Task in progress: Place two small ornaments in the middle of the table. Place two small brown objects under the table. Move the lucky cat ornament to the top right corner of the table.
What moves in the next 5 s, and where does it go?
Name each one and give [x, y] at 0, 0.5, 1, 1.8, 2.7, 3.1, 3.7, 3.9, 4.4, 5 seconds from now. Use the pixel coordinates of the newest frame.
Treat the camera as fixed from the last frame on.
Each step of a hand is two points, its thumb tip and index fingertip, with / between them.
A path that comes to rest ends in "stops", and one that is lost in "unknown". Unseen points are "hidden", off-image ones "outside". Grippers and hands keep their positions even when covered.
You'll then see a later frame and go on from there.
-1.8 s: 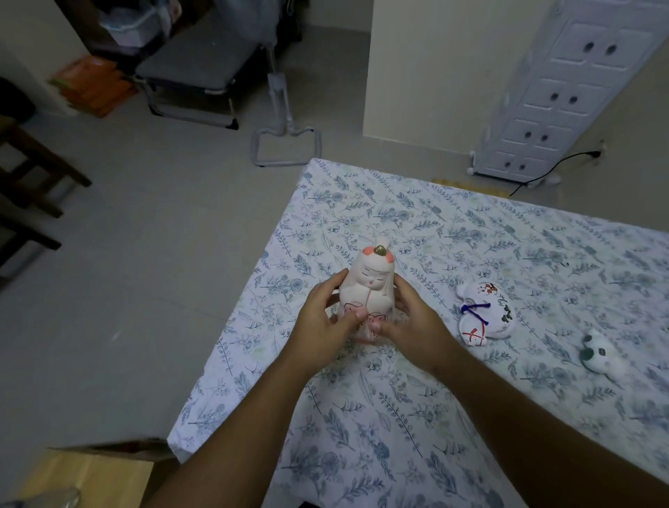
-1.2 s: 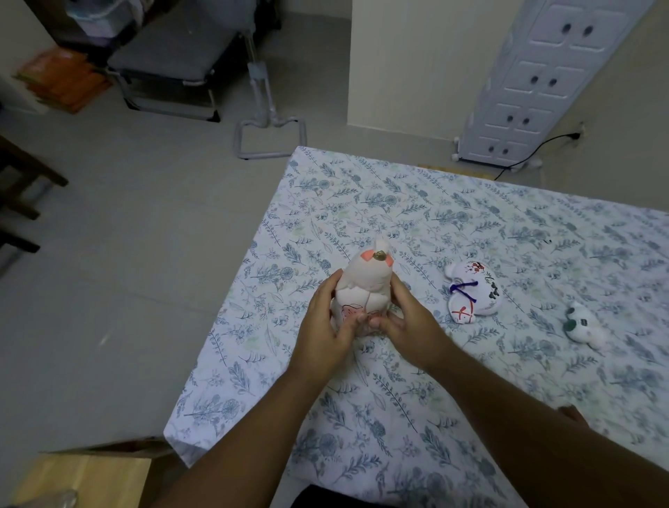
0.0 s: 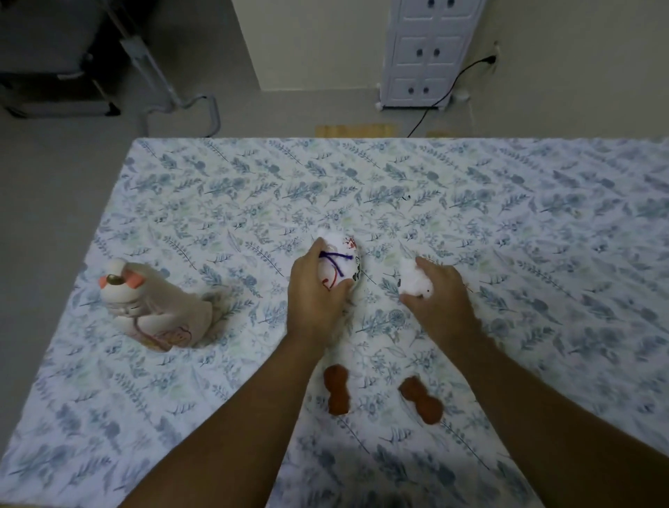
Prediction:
large cream lucky cat figurine: [159, 309] [159, 309] [159, 309] [159, 309] [159, 309] [159, 309] [162, 306] [167, 302] [266, 250] [630, 247]
white ornament with blue ribbon: [339, 261] [364, 255] [359, 260] stops
small white ornament: [415, 279] [397, 277] stops
small brown wooden figure: [337, 390] [337, 390] [336, 380] [356, 362] [355, 370] stops
small brown wooden figure: [421, 400] [421, 400] [416, 390] [407, 373] [398, 372] [370, 380] stops
left hand: [347, 280]/[318, 241] [371, 282]/[358, 252] [355, 386]/[324, 347] [366, 378]/[358, 352] [374, 389]/[363, 375] [318, 388]/[302, 344] [118, 336]/[90, 296] [132, 339]/[119, 295] [204, 280]/[205, 223] [658, 219]/outside
right hand: [403, 299]/[418, 260] [385, 298]/[395, 251] [396, 379]/[421, 349] [404, 391]/[401, 352] [390, 395]/[387, 364] [338, 391]/[349, 336] [139, 345]/[146, 281] [148, 346]/[133, 292] [231, 311]/[281, 228] [651, 273]/outside

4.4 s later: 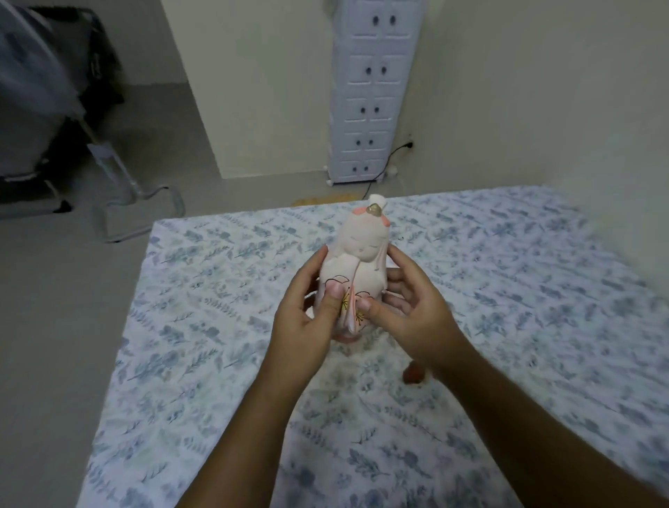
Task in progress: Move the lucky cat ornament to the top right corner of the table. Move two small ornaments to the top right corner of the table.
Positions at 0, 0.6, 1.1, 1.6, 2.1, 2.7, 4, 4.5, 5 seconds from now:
large cream lucky cat figurine: [355, 269] [561, 240] [605, 208] [603, 206] [591, 209] stops
white ornament with blue ribbon: [385, 286] [385, 286] [385, 286] [385, 286] [385, 286] [388, 276] [618, 254] [617, 258] [614, 259]
small white ornament: [416, 294] [416, 294] [416, 294] [416, 294] [416, 294] [413, 297] [635, 284] [636, 293] [633, 292]
left hand: [349, 281]/[338, 246] [566, 219]/[566, 205] [597, 191]/[605, 186] [597, 188]/[609, 184] [523, 218]/[511, 211] [403, 286]/[372, 266] [624, 266]/[617, 247] [625, 273]/[610, 246] [543, 292]/[513, 267]
right hand: [367, 301]/[389, 241] [574, 251]/[603, 217] [598, 215]/[636, 199] [596, 212]/[631, 201] [544, 245]/[557, 228] [411, 310]/[407, 276] [613, 285]/[636, 278] [610, 292]/[637, 287] [565, 307]/[578, 286]

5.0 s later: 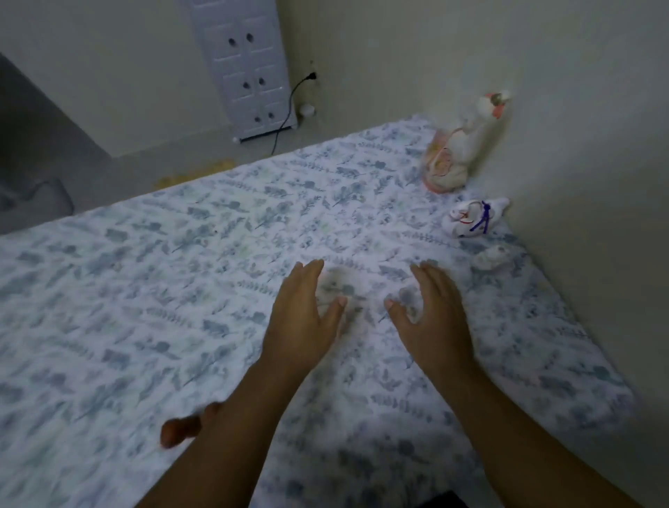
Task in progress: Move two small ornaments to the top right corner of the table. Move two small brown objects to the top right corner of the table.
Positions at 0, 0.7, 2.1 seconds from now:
small brown wooden figure: [180, 429] [183, 421] [524, 296]
small brown wooden figure: [212, 412] [217, 412] [561, 330]
left hand: [334, 301]/[309, 266] [197, 431]/[192, 417] [529, 308]/[532, 275]
right hand: [379, 307]/[405, 272] [220, 424]/[212, 398] [540, 331]/[546, 332]

